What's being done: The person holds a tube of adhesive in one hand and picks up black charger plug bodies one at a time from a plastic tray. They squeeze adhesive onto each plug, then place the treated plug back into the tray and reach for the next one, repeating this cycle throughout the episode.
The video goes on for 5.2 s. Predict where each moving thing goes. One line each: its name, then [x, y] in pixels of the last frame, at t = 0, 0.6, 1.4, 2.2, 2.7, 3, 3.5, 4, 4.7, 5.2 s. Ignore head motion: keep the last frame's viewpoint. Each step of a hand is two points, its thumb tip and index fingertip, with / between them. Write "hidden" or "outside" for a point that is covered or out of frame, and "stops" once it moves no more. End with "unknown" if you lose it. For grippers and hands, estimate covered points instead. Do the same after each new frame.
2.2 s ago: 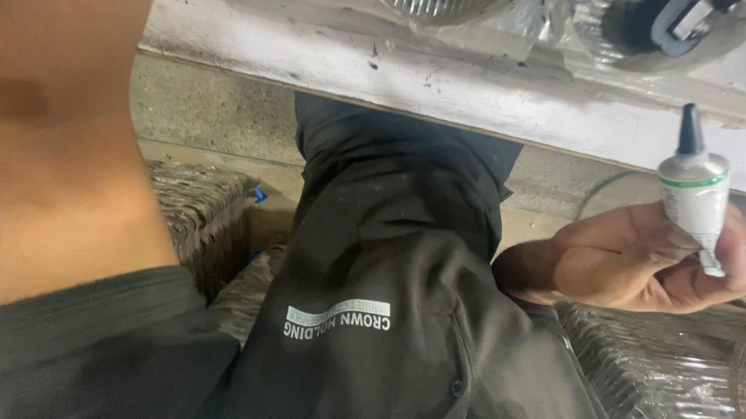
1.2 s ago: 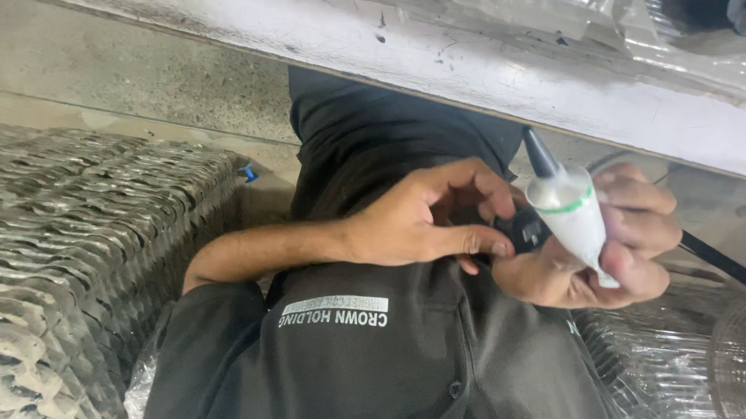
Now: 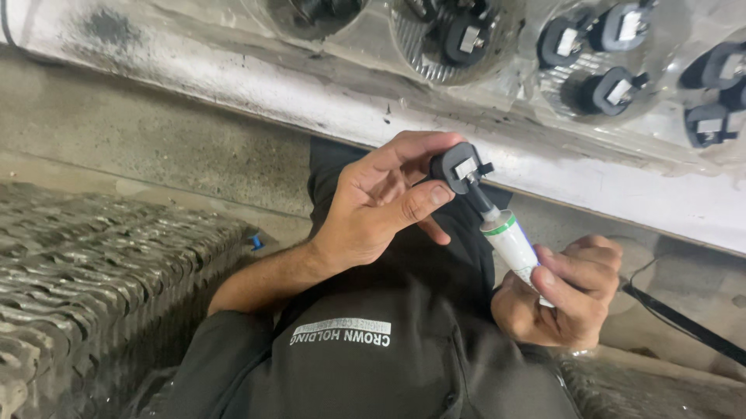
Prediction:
white adhesive tube with black nozzle: [508, 241] [512, 257] [632, 241] [577, 262] [563, 267] [552, 267] [521, 248] [518, 247] [515, 251] [528, 242]
black charger plug body: [458, 168] [472, 193] [478, 211] [478, 212] [481, 214] [482, 215] [474, 213] [470, 212] [468, 216] [510, 128]
left hand: [438, 195]/[453, 143] [441, 207]/[460, 146] [447, 212]/[463, 172] [442, 211]/[460, 174] [443, 212]/[461, 175] [444, 214]/[462, 177] [449, 214]/[461, 179] [448, 214]/[459, 179] [440, 214]/[456, 179] [459, 139]/[470, 90]
right hand: [530, 264]/[546, 273] [534, 285]/[551, 300] [633, 277]/[659, 269] [590, 288]/[616, 295] [576, 292]/[606, 304] [565, 294]/[595, 308] [536, 267]/[553, 293] [534, 268]/[548, 290] [535, 274]/[548, 295] [545, 262]/[561, 278]

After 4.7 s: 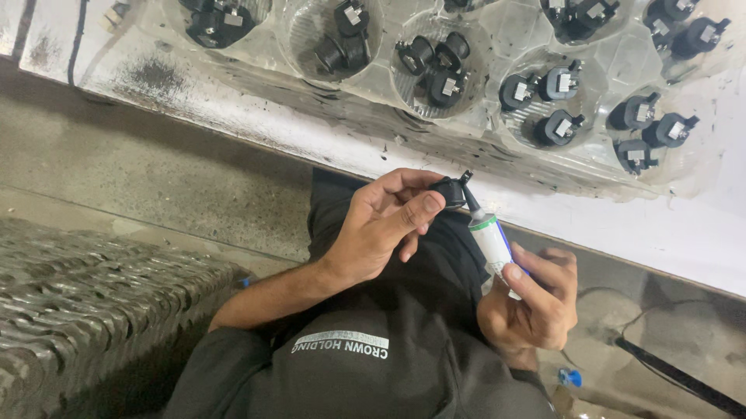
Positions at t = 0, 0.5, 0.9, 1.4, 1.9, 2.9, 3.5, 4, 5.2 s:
white adhesive tube with black nozzle: [490, 239] [499, 230] [519, 237] [626, 255] [667, 260] [546, 251] [493, 240] [494, 243] [500, 237]
black charger plug body: [449, 192] [465, 115] [476, 40] outside outside stops
black charger plug body: hidden outside outside outside outside [494, 196] [467, 178] [463, 175] [458, 192]
left hand: [429, 203]/[441, 182] [441, 136]/[448, 109] unknown
right hand: [507, 260]/[516, 269] [514, 249]/[525, 254] [533, 258]/[550, 263] [628, 291]/[653, 291] [671, 295]/[698, 283] [552, 275]/[566, 288] [511, 274]/[515, 271] [512, 270]/[519, 274] [511, 260]/[519, 270]

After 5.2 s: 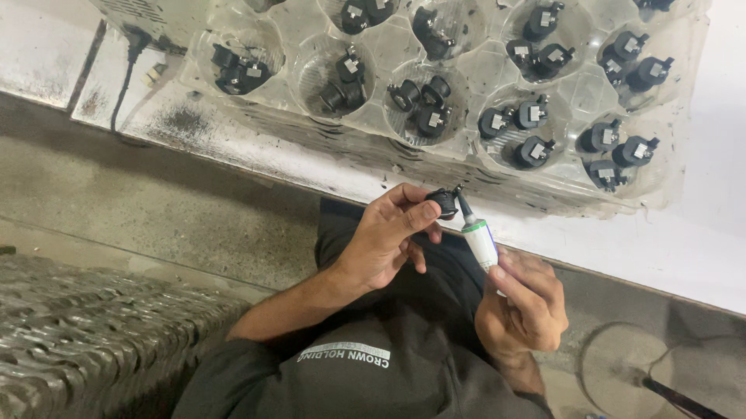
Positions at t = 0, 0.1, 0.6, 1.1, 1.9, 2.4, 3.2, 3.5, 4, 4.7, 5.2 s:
white adhesive tube with black nozzle: [480, 242] [479, 242] [478, 250] [509, 245] [595, 248] [597, 245] [535, 219] [473, 235] [450, 234] [450, 241] [522, 238]
black charger plug body: [442, 204] [442, 202] [440, 206] [438, 120] [460, 22] stops
black charger plug body: [424, 23] [424, 23] [424, 23] [424, 23] [457, 82] [482, 128] [410, 172] [409, 173] [415, 176] [417, 181] [411, 196]
left hand: [427, 208]/[432, 200] [427, 208]/[432, 201] [423, 209]/[430, 205] [435, 141]/[435, 107] [440, 26]/[435, 13] [472, 151]/[507, 115] [400, 195]/[403, 160] [396, 193]/[400, 155] [403, 202]/[408, 160] [406, 203]/[410, 165] [396, 207]/[404, 182]
right hand: [492, 264]/[497, 269] [492, 265]/[496, 268] [492, 270]/[499, 274] [520, 266]/[532, 267] [601, 279]/[622, 276] [605, 276]/[622, 272] [536, 245]/[549, 246] [490, 256]/[497, 257] [472, 260]/[471, 256] [470, 264]/[475, 268] [530, 265]/[544, 259]

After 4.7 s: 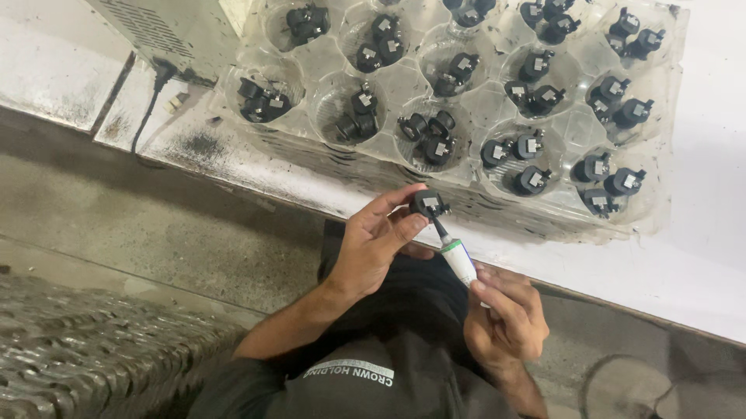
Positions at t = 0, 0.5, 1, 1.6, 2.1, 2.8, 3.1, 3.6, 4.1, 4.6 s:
white adhesive tube with black nozzle: [458, 260] [524, 257] [473, 269] [471, 265] [472, 266] [473, 266] [517, 253] [551, 258] [567, 259] [576, 261]
black charger plug body: [427, 204] [421, 217] [428, 223] [433, 226] [436, 227] [430, 225] [427, 97] hidden hidden hidden
left hand: [417, 223]/[421, 189] [408, 226]/[415, 204] [419, 237]/[418, 215] [423, 240]/[423, 217] [426, 241]/[426, 217] [420, 230]/[425, 210] [437, 120]/[428, 94] [441, 45]/[441, 35] [462, 60]/[432, 53] [468, 66]/[431, 59]
right hand: [476, 282]/[482, 284] [533, 283]/[546, 276] [488, 292]/[495, 288] [480, 283]/[487, 286] [488, 284]/[493, 286] [490, 284]/[495, 280] [527, 272]/[537, 270] [563, 280]/[575, 277] [578, 284]/[594, 281] [591, 288]/[604, 282]

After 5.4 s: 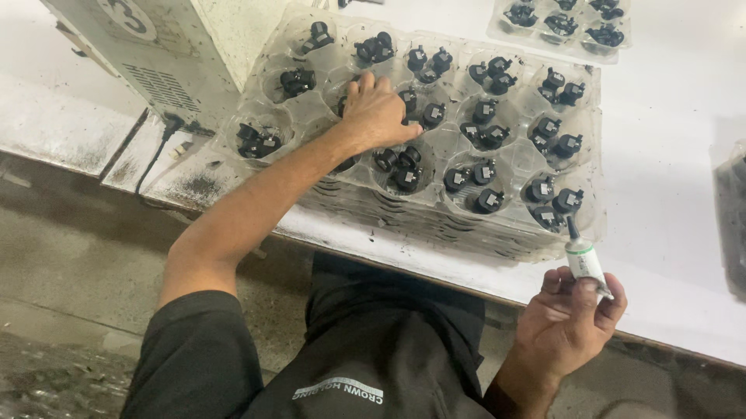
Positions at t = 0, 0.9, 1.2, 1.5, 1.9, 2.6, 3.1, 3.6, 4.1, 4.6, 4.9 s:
white adhesive tube with black nozzle: [584, 263] [533, 282] [513, 297] [481, 273] [443, 268] [442, 269] [441, 270] [446, 267] [445, 269] stops
black charger plug body: hidden [443, 196] [488, 324] [443, 242] [413, 225] [410, 227] [407, 231] [411, 239] [412, 240] [410, 241] [406, 239]
left hand: [417, 134]/[392, 126] [445, 216]/[445, 192] [476, 333]/[493, 311] [429, 258]/[437, 232] [401, 239]/[408, 211] [400, 242]/[405, 214] [396, 242]/[405, 219] [399, 242]/[400, 236] [399, 244]/[404, 240] [397, 245]/[402, 240] [392, 237]/[397, 241]
right hand: [591, 285]/[610, 276] [530, 297]/[544, 292] [511, 306]/[527, 300] [487, 289]/[498, 282] [454, 285]/[459, 273] [454, 283]/[458, 276] [455, 288]/[457, 278] [457, 280]/[460, 275] [459, 284]/[461, 278] stops

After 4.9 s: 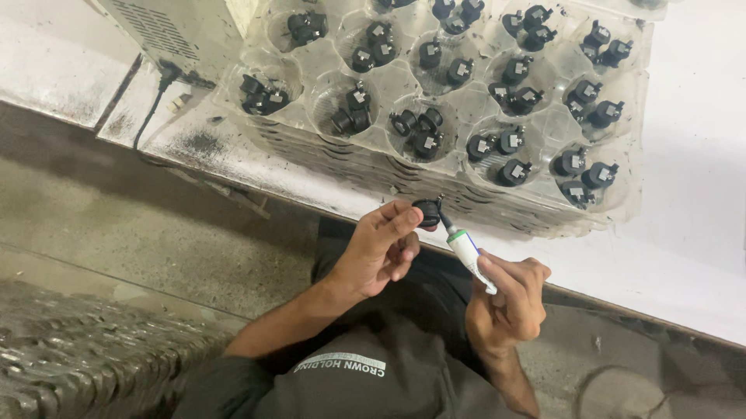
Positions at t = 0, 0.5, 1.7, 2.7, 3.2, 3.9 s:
white adhesive tube with black nozzle: [464, 249] [524, 248] [526, 253] [474, 260] [463, 254] [462, 255]
black charger plug body: [427, 213] [427, 78] [433, 82] stops
black charger plug body: [429, 120] [429, 120] [413, 132] [435, 203] [432, 203] [428, 201]
left hand: [412, 210]/[416, 215] [428, 98]/[429, 73] [429, 151]/[421, 139] [422, 218]/[432, 186] [418, 220]/[425, 187] [415, 217]/[424, 187]
right hand: [480, 269]/[484, 257] [537, 269]/[547, 261] [542, 280]/[550, 277] [497, 281]/[495, 282] [479, 274]/[484, 274] [477, 271]/[484, 276]

